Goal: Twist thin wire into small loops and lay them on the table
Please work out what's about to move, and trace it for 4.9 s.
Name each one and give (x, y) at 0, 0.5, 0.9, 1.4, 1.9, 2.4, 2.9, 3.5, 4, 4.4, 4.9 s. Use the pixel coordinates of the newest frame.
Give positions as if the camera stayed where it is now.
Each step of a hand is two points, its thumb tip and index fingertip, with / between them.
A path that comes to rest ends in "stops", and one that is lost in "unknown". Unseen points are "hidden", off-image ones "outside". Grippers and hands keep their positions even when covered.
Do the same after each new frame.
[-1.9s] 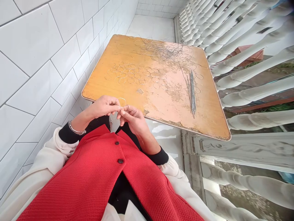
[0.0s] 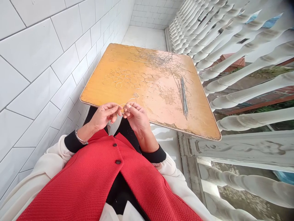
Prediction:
small thin wire loop: (131, 104) (129, 106) (129, 104) (126, 104) (122, 102) (121, 103) (123, 103) (122, 104) (127, 102) stops
left hand: (120, 105)/(120, 110) (118, 105)/(117, 109) (122, 108)/(120, 109) (123, 107)/(119, 112) (121, 104)/(117, 110) (121, 104)/(117, 111) (121, 105)/(117, 111) (121, 102)/(118, 114) (122, 110)/(121, 114) (121, 107)/(119, 109) (117, 106)/(117, 104)
right hand: (126, 105)/(127, 109) (124, 106)/(125, 108) (122, 106)/(124, 108) (122, 107)/(122, 103) (121, 109)/(121, 112) (121, 108)/(121, 112) (121, 107)/(122, 112) (121, 108)/(122, 113) (125, 107)/(126, 111) stops

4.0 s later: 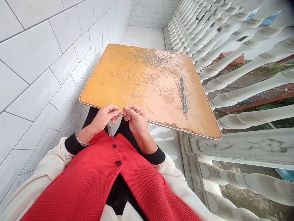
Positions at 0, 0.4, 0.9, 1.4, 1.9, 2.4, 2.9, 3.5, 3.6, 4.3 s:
small thin wire loop: (126, 103) (126, 102) (126, 103) (123, 105) (122, 103) (119, 106) (118, 106) (133, 103) (133, 103) (128, 98)
left hand: (122, 111)/(120, 114) (120, 108)/(118, 110) (117, 107)/(116, 105) (120, 106)/(117, 111) (120, 104)/(117, 109) (119, 98)/(117, 108) (117, 97)/(117, 106) (131, 91)/(131, 99) (131, 92)/(132, 99) (125, 94)/(127, 98)
right hand: (124, 107)/(126, 111) (124, 107)/(126, 112) (124, 108)/(126, 113) (121, 109)/(122, 115) (120, 112)/(118, 111) (124, 117)/(114, 114) (120, 113)/(117, 111) (134, 107)/(131, 112) (134, 107)/(131, 112) (132, 108)/(130, 114)

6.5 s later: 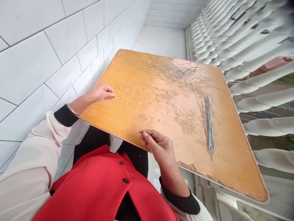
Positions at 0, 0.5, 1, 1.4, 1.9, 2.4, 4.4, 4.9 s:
small thin wire loop: (112, 101) (103, 109) stops
thin silver wire strand: hidden hidden hidden hidden hidden hidden (151, 73) (177, 52)
left hand: (115, 97)/(114, 99) (108, 100)/(108, 103) (102, 115)/(107, 108) (102, 116)/(107, 109) (98, 113)/(103, 109) (98, 115)/(104, 113) (106, 120)/(111, 118) (107, 120)/(111, 119)
right hand: (142, 132)/(140, 135) (116, 122)/(114, 124) (105, 123)/(104, 111) (101, 125)/(104, 111) (104, 122)/(106, 111) (101, 125)/(102, 116) (156, 75)/(156, 75) (180, 44)/(179, 43)

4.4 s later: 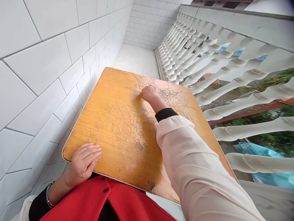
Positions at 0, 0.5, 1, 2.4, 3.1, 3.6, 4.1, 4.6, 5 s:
thin silver wire strand: (137, 92) (158, 77) (145, 79) (124, 181) (115, 170) (114, 171) (113, 172) (113, 172) (113, 170)
left hand: (97, 156)/(103, 154) (98, 156)/(104, 154) (94, 152)/(100, 145) (106, 174)/(108, 174) (108, 170)/(109, 168) (115, 174)/(114, 168) (114, 175)/(112, 168) (115, 172)/(112, 169) (114, 170)/(112, 168)
right hand: (142, 94)/(141, 93) (160, 71)/(160, 71) (145, 74)/(146, 76) (134, 190)/(132, 175) (123, 174)/(123, 170) (113, 172)/(114, 167) (113, 171)/(114, 166) (115, 169)/(116, 164) (112, 170)/(115, 166)

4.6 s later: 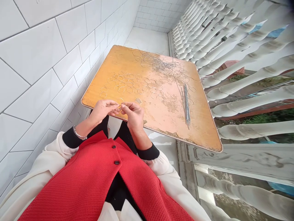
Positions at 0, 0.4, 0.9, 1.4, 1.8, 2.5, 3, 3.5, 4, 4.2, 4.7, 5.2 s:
thin silver wire strand: (120, 107) (120, 106) (119, 107) (112, 105) (115, 111) (120, 112) (118, 96) (119, 99) (122, 98) (119, 98) (118, 99) (115, 100)
left hand: (121, 105)/(119, 106) (120, 104)/(119, 106) (119, 106)/(118, 107) (112, 108)/(111, 111) (107, 113)/(106, 117) (124, 112)/(122, 114) (109, 102)/(111, 97) (113, 100)/(114, 104) (117, 97)/(116, 100) (119, 101)/(118, 104) (122, 104)/(119, 109) (120, 105)/(117, 107)
right hand: (121, 104)/(122, 105) (119, 105)/(121, 107) (121, 103)/(122, 107) (126, 104)/(123, 106) (130, 108)/(125, 111) (123, 105)/(120, 104) (128, 102)/(124, 105) (125, 104)/(122, 106) (121, 107)/(118, 109) (120, 109)/(117, 112) (114, 110)/(111, 114) (111, 116)/(109, 118)

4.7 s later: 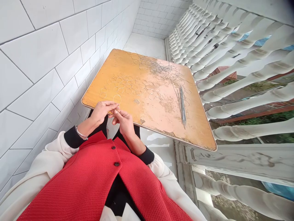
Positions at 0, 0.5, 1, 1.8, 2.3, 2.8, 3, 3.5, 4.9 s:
thin silver wire strand: (117, 99) (115, 101) (111, 95) (108, 98) (108, 95) (110, 99) (113, 106) (113, 109) (113, 111)
left hand: (121, 104)/(118, 109) (119, 105)/(117, 107) (116, 99)/(116, 101) (113, 101)/(110, 104) (112, 98)/(110, 101) (114, 103)/(113, 105) (117, 110)/(114, 113) (116, 110)/(113, 113) (113, 111)/(111, 113)
right hand: (114, 109)/(111, 114) (110, 115)/(108, 118) (107, 120)/(105, 122) (125, 112)/(126, 112) (118, 115)/(117, 113) (121, 111)/(121, 111) (118, 111)/(115, 109) (118, 114)/(114, 110) (115, 114)/(112, 116)

